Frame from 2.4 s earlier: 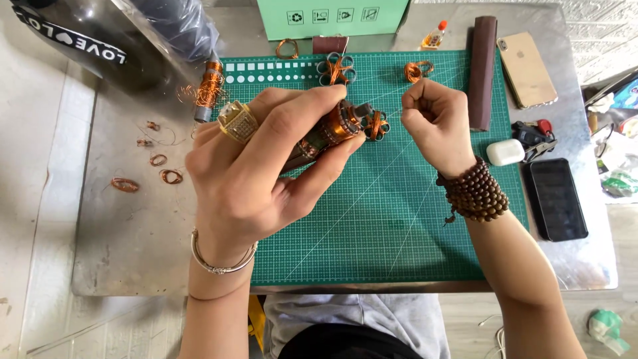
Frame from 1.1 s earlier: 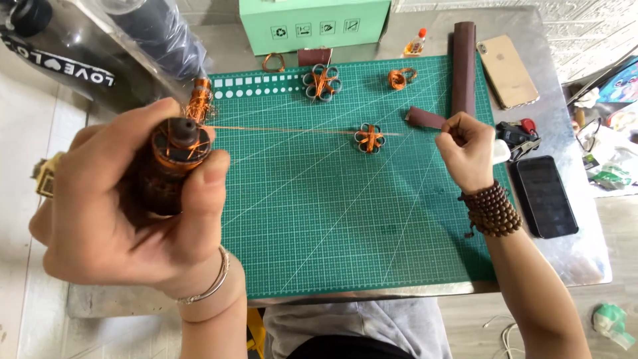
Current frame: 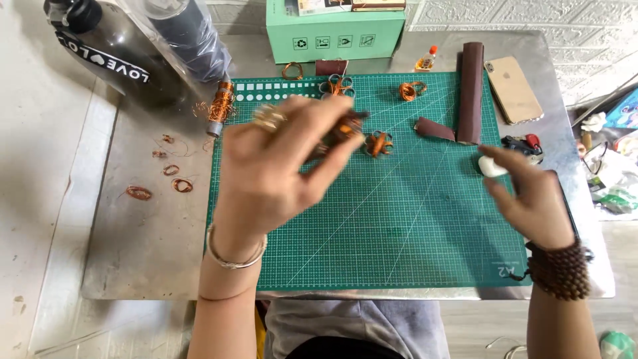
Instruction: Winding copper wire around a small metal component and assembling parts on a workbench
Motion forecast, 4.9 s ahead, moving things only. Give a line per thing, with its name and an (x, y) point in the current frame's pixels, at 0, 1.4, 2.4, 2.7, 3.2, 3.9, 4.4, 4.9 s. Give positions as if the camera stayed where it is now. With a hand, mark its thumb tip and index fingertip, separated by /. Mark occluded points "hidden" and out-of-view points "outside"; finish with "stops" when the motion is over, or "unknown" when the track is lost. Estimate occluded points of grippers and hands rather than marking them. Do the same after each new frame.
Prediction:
dark cylindrical motor rotor with copper winding: (334, 138) (375, 158) (378, 160) (356, 151) (356, 132) (380, 125) (375, 135) (367, 167)
left hand: (356, 132)/(346, 106) (392, 162)/(388, 125) (389, 167)/(376, 149) (377, 158)/(363, 137) (371, 139)/(360, 116) (376, 133)/(375, 119) (392, 142)/(385, 121) (387, 173)/(381, 154)
right hand: (490, 182)/(481, 148) (386, 116)/(377, 124) (380, 117)/(374, 117) (409, 91)/(398, 92) (429, 109)/(420, 86) (389, 133)/(392, 114) (409, 110)/(383, 101) (399, 146)/(383, 143)

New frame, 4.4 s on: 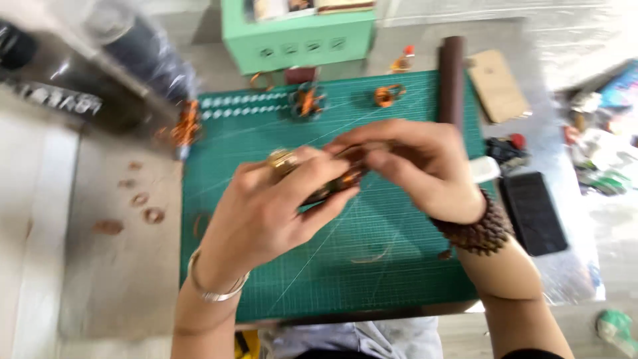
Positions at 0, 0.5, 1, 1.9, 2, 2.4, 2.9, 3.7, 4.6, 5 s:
dark cylindrical motor rotor with copper winding: (334, 183) (325, 222) (335, 201) (337, 212) (339, 210) (331, 216) (327, 215) (324, 218) (327, 238) (318, 227)
left hand: (354, 188)/(343, 168) (350, 224)/(342, 204) (348, 195)/(339, 186) (336, 213)/(337, 206) (337, 212)/(338, 205) (337, 215)/(335, 205) (336, 214)/(332, 201) (344, 218)/(336, 203) (347, 234)/(341, 220) (337, 230)/(320, 209)
right hand: (369, 154)/(341, 142) (359, 198)/(344, 191) (373, 201)/(361, 189) (342, 216)/(340, 206) (343, 214)/(339, 207) (341, 219)/(332, 204) (340, 214)/(333, 199) (348, 208)/(335, 198) (351, 214)/(344, 211) (347, 212)/(347, 205)

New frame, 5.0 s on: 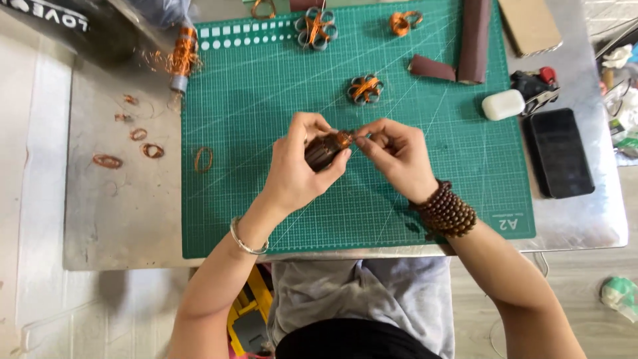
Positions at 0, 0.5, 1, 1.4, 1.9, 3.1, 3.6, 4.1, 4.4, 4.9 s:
dark cylindrical motor rotor with copper winding: (326, 149) (323, 143) (345, 163) (355, 173) (354, 170) (351, 153) (332, 154) (327, 140) (344, 147) (355, 172)
left hand: (347, 153)/(328, 128) (343, 145)/(334, 128) (356, 168)/(350, 160) (362, 176)/(356, 167) (363, 177)/(361, 159) (350, 158)/(351, 141) (355, 159)/(348, 135) (346, 148)/(336, 124) (349, 156)/(347, 137) (361, 170)/(346, 165)
right hand: (357, 143)/(357, 135) (361, 150)/(357, 146) (364, 148)/(360, 154) (363, 151)/(361, 150) (364, 152)/(361, 152) (361, 149)/(353, 142) (356, 150)/(358, 149) (359, 150)/(356, 151) (361, 153)/(360, 159) (364, 152)/(362, 150)

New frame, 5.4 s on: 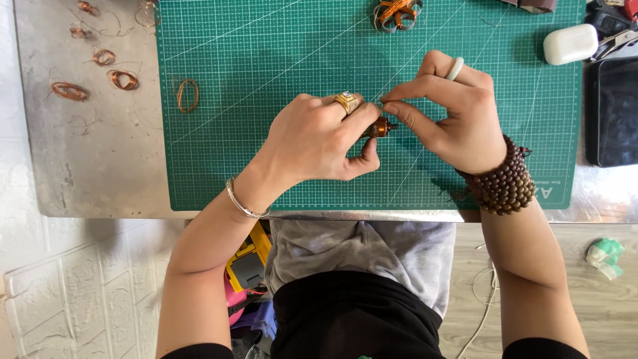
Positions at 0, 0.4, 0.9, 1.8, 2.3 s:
dark cylindrical motor rotor with copper winding: (374, 129) (373, 132) (378, 130) (326, 112) (311, 73)
left hand: (373, 134)/(365, 120) (375, 137)/(357, 129) (382, 134)/(380, 114) (350, 115)/(352, 91) (327, 69)/(328, 62)
right hand: (383, 102)/(387, 98) (381, 106)/(385, 102) (388, 103)/(390, 105) (420, 83)/(419, 93) (402, 78)/(395, 57)

